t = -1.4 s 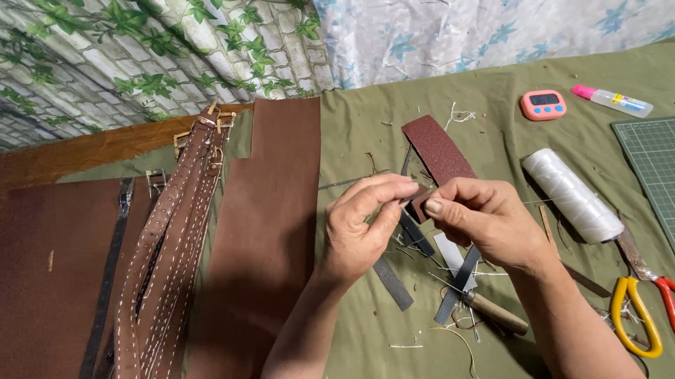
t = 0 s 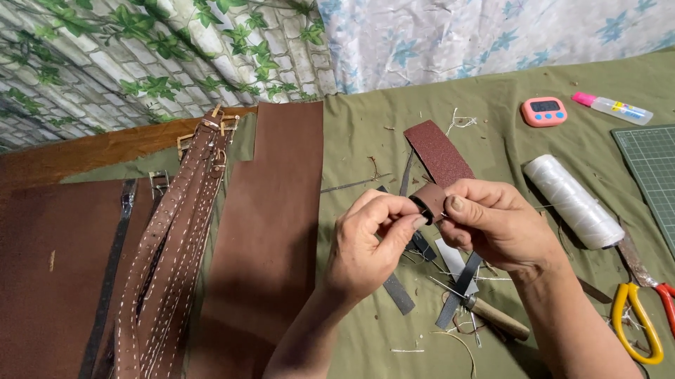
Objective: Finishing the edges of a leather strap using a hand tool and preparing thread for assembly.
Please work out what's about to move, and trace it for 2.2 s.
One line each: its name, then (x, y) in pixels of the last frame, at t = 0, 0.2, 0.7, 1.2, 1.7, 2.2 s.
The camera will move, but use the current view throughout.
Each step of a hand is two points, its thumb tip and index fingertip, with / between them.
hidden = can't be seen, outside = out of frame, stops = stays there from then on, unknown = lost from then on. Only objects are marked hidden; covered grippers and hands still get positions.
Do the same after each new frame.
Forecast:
short white thread: (424, 212) (417, 201) (406, 200) (418, 200) (425, 210) (427, 208)
left hand: (415, 216)/(416, 213) (403, 215)/(403, 216) (371, 206)/(372, 212) (419, 219)/(414, 210) (409, 203)/(415, 197) (411, 199)/(404, 194)
right hand: (452, 201)/(443, 214) (465, 197)/(462, 212) (458, 193)/(456, 209) (451, 203)/(447, 209) (441, 220)/(431, 207) (441, 212)/(432, 206)

